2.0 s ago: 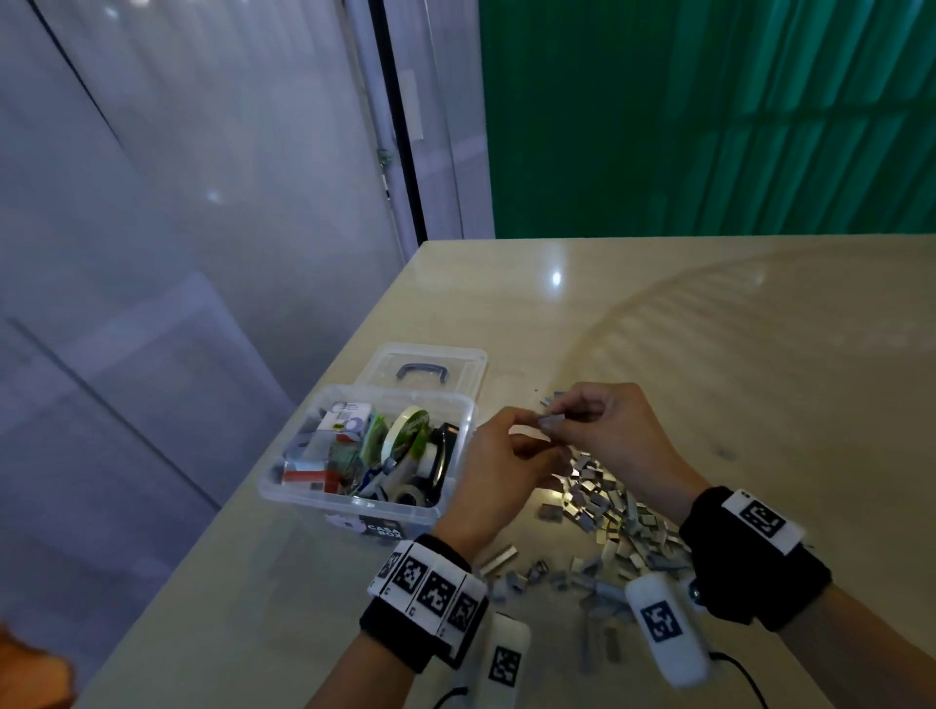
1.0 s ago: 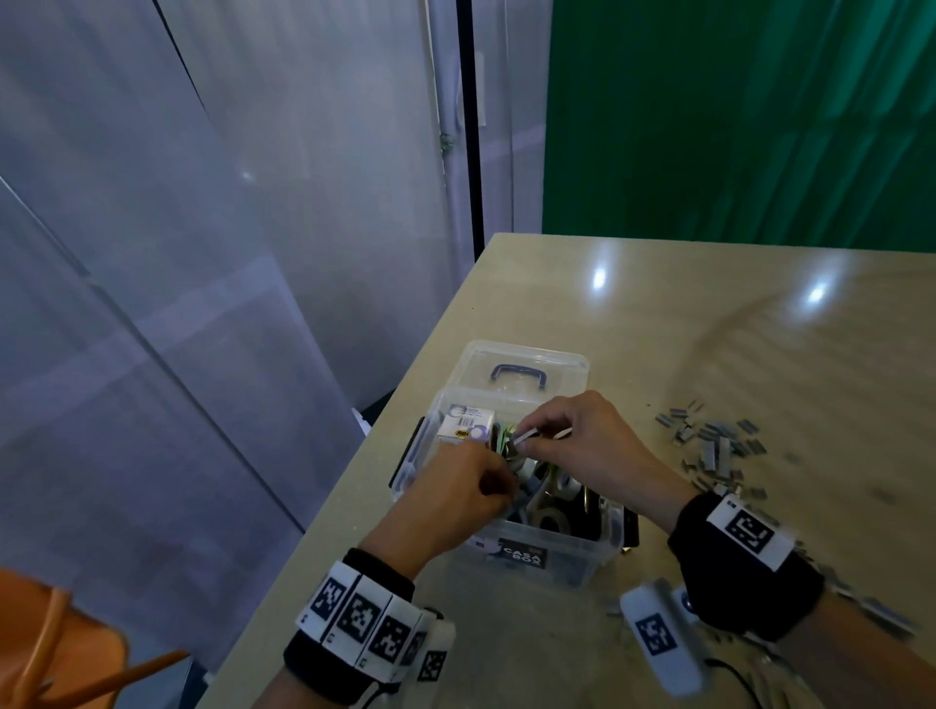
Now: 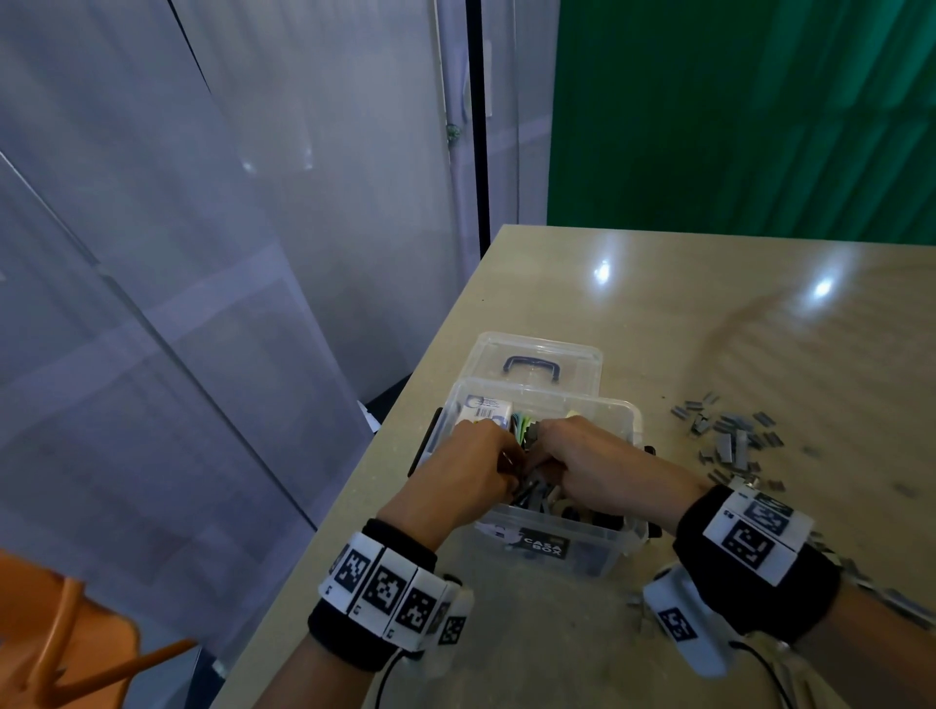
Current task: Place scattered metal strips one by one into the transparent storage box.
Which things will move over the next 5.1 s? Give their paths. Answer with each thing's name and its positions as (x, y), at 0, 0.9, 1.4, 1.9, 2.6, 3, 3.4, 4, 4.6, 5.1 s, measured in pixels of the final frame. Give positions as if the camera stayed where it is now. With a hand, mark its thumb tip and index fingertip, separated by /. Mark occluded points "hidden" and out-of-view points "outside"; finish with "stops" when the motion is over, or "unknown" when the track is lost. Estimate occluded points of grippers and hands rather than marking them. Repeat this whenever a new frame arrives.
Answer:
small bunch of metal strips: hidden hidden hidden hidden hidden hidden (806, 476) (580, 453) (522, 449) hidden
small bunch of metal strips: hidden hidden hidden hidden hidden hidden (780, 492) (542, 440) (498, 449) hidden
left hand: (513, 477)/(529, 464) (645, 426)/(647, 421) (781, 518)/(785, 513) (779, 551)/(750, 489) (758, 551)/(749, 516) (737, 532)/(749, 524) (791, 502)/(807, 492) (539, 436)/(553, 435) (483, 447)/(506, 446) (522, 441)/(521, 426)
right hand: (545, 472)/(528, 485) (676, 439)/(656, 433) (841, 544)/(827, 528) (801, 571)/(812, 536) (828, 553)/(819, 544) (830, 537)/(829, 525) (815, 472)/(811, 461) (603, 444)/(589, 436) (541, 443)/(515, 441) (528, 440)/(516, 434)

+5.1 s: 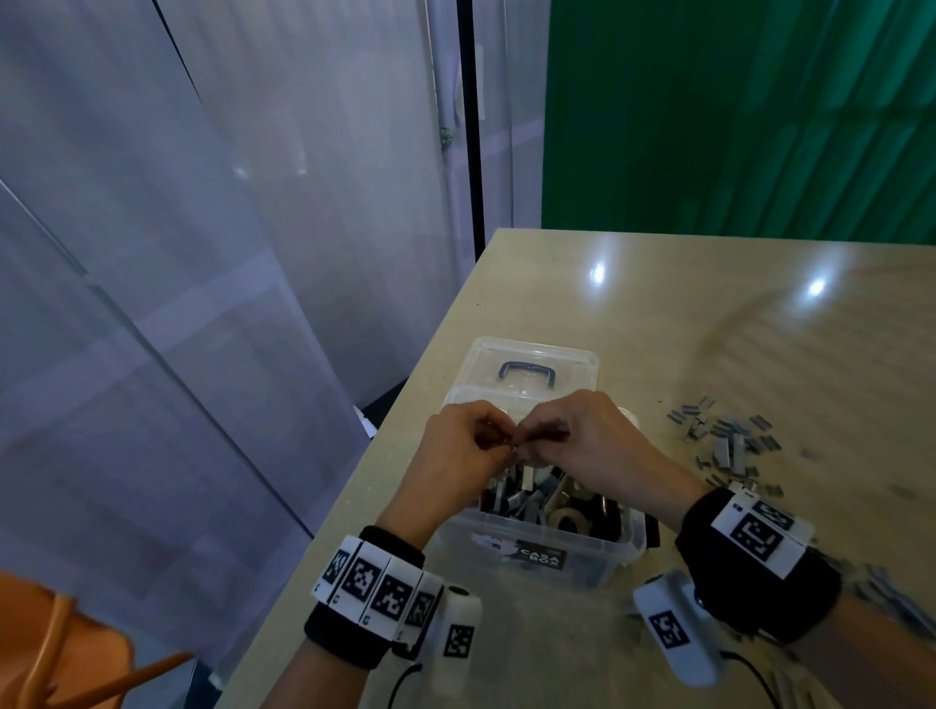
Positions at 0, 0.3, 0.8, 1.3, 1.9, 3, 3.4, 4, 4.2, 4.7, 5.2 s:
left hand: (517, 451)/(517, 436) (512, 441)/(522, 427) (521, 423)/(527, 409) (534, 418)/(534, 406) (757, 469)/(770, 465) (760, 563)/(752, 535) (755, 562)/(753, 537) (746, 561)/(745, 539) (745, 566)/(732, 531) (743, 549)/(722, 527) (738, 551)/(731, 545)
right hand: (524, 450)/(511, 444) (516, 450)/(512, 438) (547, 425)/(536, 430) (568, 419)/(560, 424) (757, 485)/(767, 491) (822, 612)/(820, 561) (826, 590)/(822, 565) (780, 574)/(763, 530) (783, 573)/(770, 548) (786, 566)/(773, 541) (801, 561)/(786, 560)

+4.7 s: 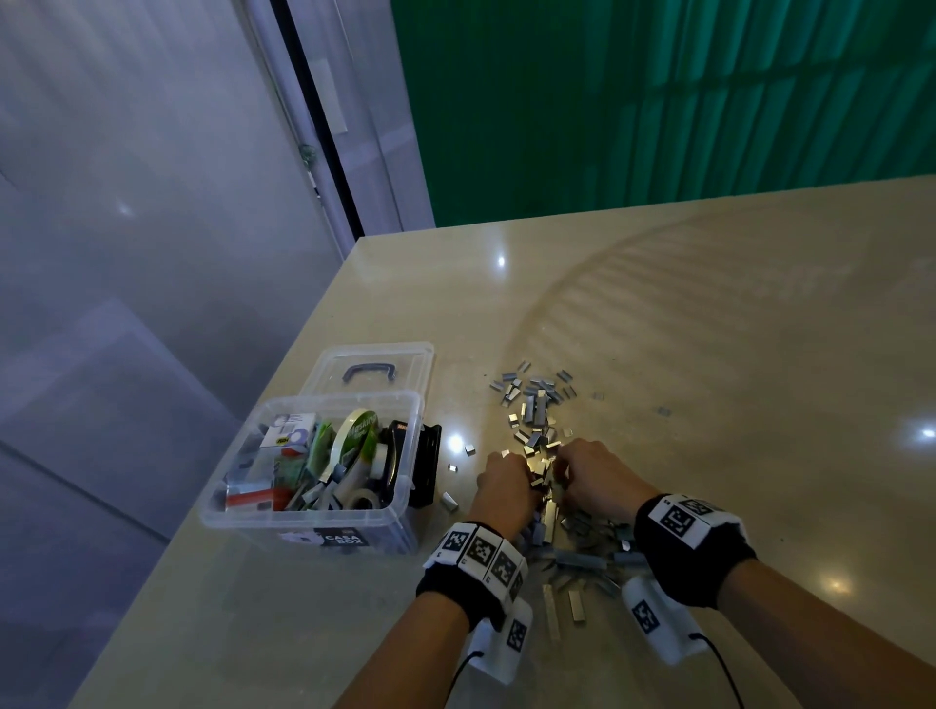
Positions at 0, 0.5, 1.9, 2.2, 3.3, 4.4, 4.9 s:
small bunch of metal strips: hidden hidden (405, 398) (312, 424) (309, 432) hidden hidden
left hand: (536, 488)/(525, 473) (529, 491)/(526, 487) (371, 436)/(378, 428) (276, 462)/(283, 455) (298, 464)/(290, 452) (539, 472)/(537, 463) (553, 532)/(546, 486)
right hand: (563, 493)/(555, 475) (569, 486)/(555, 488) (402, 409)/(390, 405) (320, 436)/(302, 444) (316, 434)/(301, 432) (551, 463)/(551, 461) (582, 532)/(575, 500)

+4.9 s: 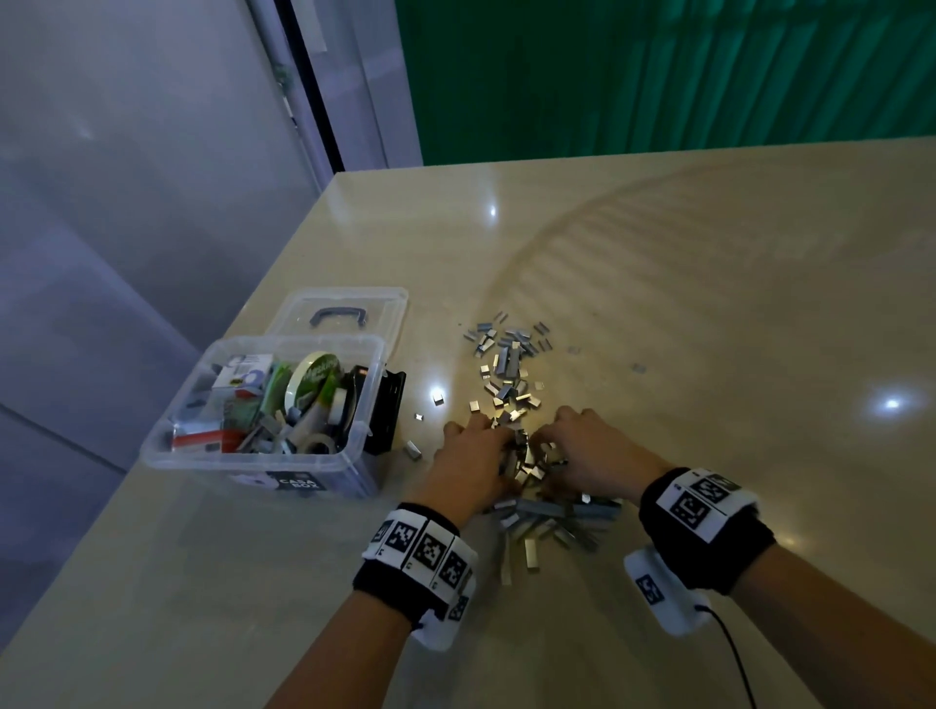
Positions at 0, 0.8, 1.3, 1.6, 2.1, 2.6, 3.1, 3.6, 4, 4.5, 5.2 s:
small bunch of metal strips: hidden hidden hidden hidden hidden hidden (363, 353) (216, 420) hidden hidden hidden
small bunch of metal strips: hidden hidden hidden hidden hidden hidden (428, 369) (261, 398) hidden hidden hidden
left hand: (516, 482)/(513, 437) (517, 470)/(509, 446) (512, 463)/(506, 438) (514, 456)/(502, 447) (503, 445)/(508, 438) (508, 421)/(510, 416) (368, 356)/(375, 347) (215, 418)/(230, 414) (218, 398)/(250, 374) (323, 350)/(334, 341) (505, 413)/(507, 401)
right hand: (545, 483)/(541, 451) (531, 472)/(524, 432) (542, 461)/(538, 446) (534, 466)/(531, 447) (541, 451)/(526, 442) (536, 433)/(532, 435) (437, 367)/(422, 375) (259, 405)/(249, 412) (272, 377)/(263, 374) (369, 336)/(365, 336) (524, 414)/(519, 402)

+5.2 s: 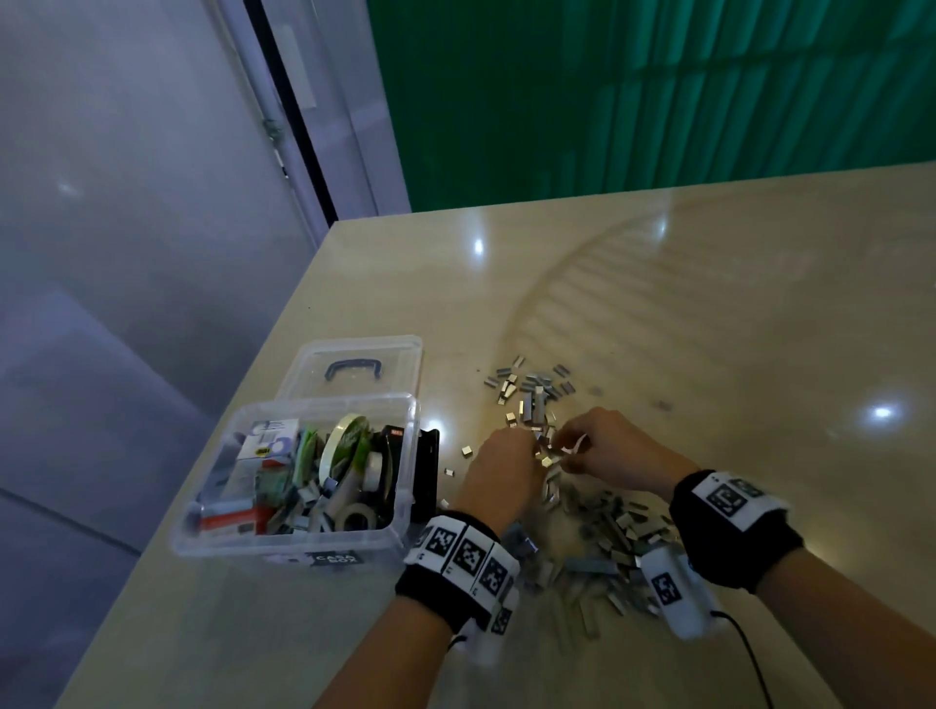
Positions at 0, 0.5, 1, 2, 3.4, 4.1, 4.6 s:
small bunch of metal strips: hidden hidden hidden (548, 450) (300, 425) (329, 440) hidden
left hand: (542, 465)/(541, 451) (539, 474)/(539, 449) (526, 473)/(529, 468) (508, 461)/(509, 463) (304, 457)/(313, 474) (330, 455)/(323, 472) (317, 467)/(328, 477)
right hand: (562, 465)/(554, 452) (549, 468)/(541, 452) (556, 456)/(550, 448) (549, 453)/(550, 458) (300, 431)/(305, 430) (334, 438)/(335, 423) (375, 427)/(358, 415)

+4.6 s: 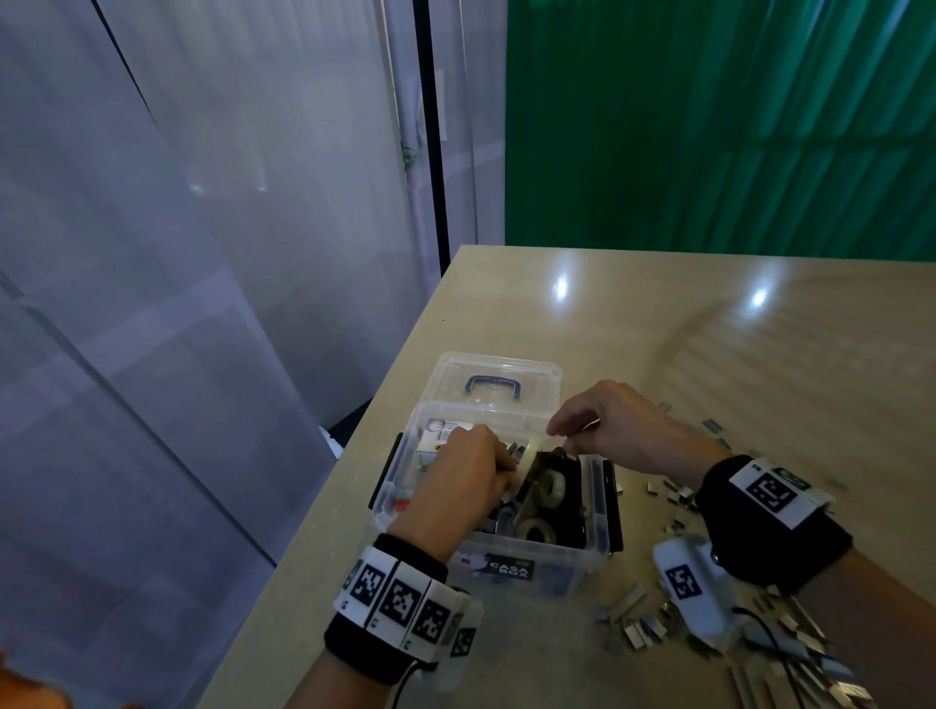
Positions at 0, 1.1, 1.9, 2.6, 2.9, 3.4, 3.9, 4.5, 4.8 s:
tape roll with green label: (524, 465) (528, 455) (552, 470) (545, 460) (544, 457) (520, 450) (532, 440) (523, 444) (527, 434)
left hand: (506, 475)/(514, 487) (535, 470)/(513, 494) (555, 494)/(559, 491) (517, 440)/(516, 452) (514, 451)/(506, 473) (464, 453)/(473, 467) (468, 454)/(475, 459) (506, 434)/(491, 424) (505, 427)/(504, 433)
right hand: (566, 447)/(549, 432) (579, 440)/(571, 439) (583, 438)/(573, 437) (580, 446)/(568, 454) (560, 433)/(562, 435) (519, 418)/(519, 407) (521, 412)/(517, 394) (520, 411)/(518, 401) (518, 401)/(517, 390)

